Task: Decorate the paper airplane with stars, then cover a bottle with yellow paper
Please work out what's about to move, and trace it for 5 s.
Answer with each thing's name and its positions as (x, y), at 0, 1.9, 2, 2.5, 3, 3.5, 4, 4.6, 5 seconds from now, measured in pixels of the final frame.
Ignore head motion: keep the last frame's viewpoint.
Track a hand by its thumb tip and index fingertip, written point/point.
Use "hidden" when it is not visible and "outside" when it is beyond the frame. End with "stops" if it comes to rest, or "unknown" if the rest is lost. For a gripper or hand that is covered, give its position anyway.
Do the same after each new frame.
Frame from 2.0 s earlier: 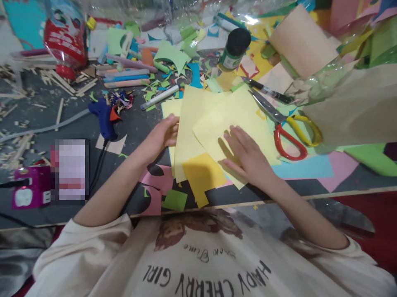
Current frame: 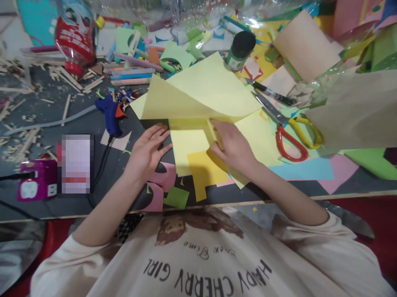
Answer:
large pale yellow paper sheet: (195, 92) (195, 92) (195, 92) (195, 92) (195, 92) (185, 99) (199, 135) (210, 124) (214, 132)
stack of yellow paper offcuts: (220, 147) (225, 146) (228, 147) (230, 148) (233, 136) (235, 126) stops
scissors with red and yellow handles: (285, 123) (285, 123) (285, 123) (287, 123) (299, 123) (286, 128) stops
pink paper scrap with round cutout: (163, 176) (163, 176) (163, 176) (163, 176) (163, 176) (163, 176) (160, 172) (158, 171) (150, 146)
pink paper scrap with curved edge: (156, 199) (156, 199) (156, 199) (156, 199) (156, 199) (156, 199) (150, 213) (146, 191) (145, 178)
small green paper piece: (177, 197) (177, 197) (177, 197) (177, 197) (177, 197) (177, 197) (177, 197) (179, 193) (164, 155)
right hand: (215, 142)/(206, 123) (229, 121)/(222, 103) (243, 128)/(235, 109) (289, 143)/(291, 120) (296, 147)/(303, 123) (290, 142)/(291, 131) (234, 162)/(216, 150) (225, 166)/(212, 158) (223, 167)/(214, 159)

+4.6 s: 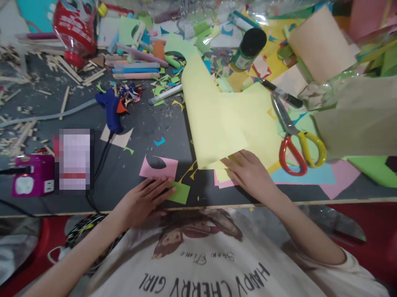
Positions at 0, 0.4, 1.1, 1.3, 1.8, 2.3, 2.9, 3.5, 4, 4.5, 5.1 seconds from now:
large pale yellow paper sheet: (214, 124) (218, 133) (199, 142) (196, 144) (193, 144) stops
pink paper scrap with round cutout: (159, 169) (152, 144) (133, 152) stops
pink paper scrap with curved edge: (147, 189) (146, 177) (128, 187) stops
small green paper piece: (179, 193) (168, 154) hidden hidden hidden hidden hidden hidden hidden hidden hidden
left hand: (164, 206)/(175, 189) (144, 152)/(144, 125) (176, 176)/(186, 170) (166, 177)/(173, 176) (161, 156)/(166, 152) (186, 171)/(189, 152) (184, 165)/(189, 148) (175, 162)/(179, 143) (174, 162)/(178, 142) (175, 161)/(178, 142) (180, 164)/(177, 142)
right hand: (227, 167)/(214, 159) (226, 168)/(217, 159) (225, 176)/(209, 169) (233, 175)/(217, 168) (220, 160)/(204, 153) (208, 159)/(201, 148) (207, 157)/(200, 146) (208, 157)/(201, 146) (207, 157)/(202, 146) (207, 157)/(202, 146) (207, 160)/(201, 149)

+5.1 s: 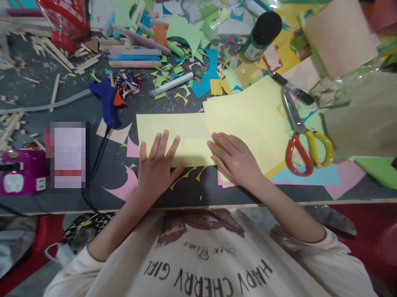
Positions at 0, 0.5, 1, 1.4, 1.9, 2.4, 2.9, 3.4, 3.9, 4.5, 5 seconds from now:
large pale yellow paper sheet: (196, 139) (197, 139) (198, 140) (198, 141) (198, 141) (198, 141) (199, 140) (201, 141) (235, 77) (212, 90) (224, 105)
left hand: (182, 162)/(178, 138) (182, 160)/(178, 137) (179, 160)/(178, 138) (204, 181)/(211, 170) (178, 186)/(180, 173) (150, 187)/(151, 171) (136, 186)/(142, 172) (140, 173)/(145, 164) (202, 114)/(199, 106) (192, 100)/(187, 80) (205, 116)/(191, 78)
right hand: (211, 158)/(204, 146) (194, 179)/(185, 166) (227, 177)/(223, 165) (217, 182)/(213, 167) (238, 181)/(234, 174) (252, 183)/(248, 175) (265, 171)/(263, 160) (241, 158)/(248, 166) (245, 145)/(240, 150) (246, 89)/(226, 99) (240, 93)/(216, 94)

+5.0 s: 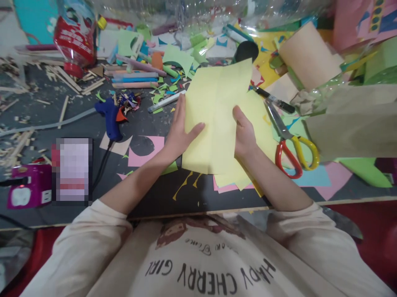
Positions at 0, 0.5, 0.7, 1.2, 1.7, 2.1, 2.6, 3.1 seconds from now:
large pale yellow paper sheet: (216, 117) (207, 109) (204, 104) (206, 106) (208, 102) (207, 95) (189, 105) (183, 100)
right hand: (229, 106)/(208, 107) (224, 109)/(213, 115) (230, 106)/(220, 110) (240, 98)/(239, 103) (241, 96)/(240, 102) (237, 97)/(238, 98) (278, 159)/(283, 142) (286, 158)/(295, 138)

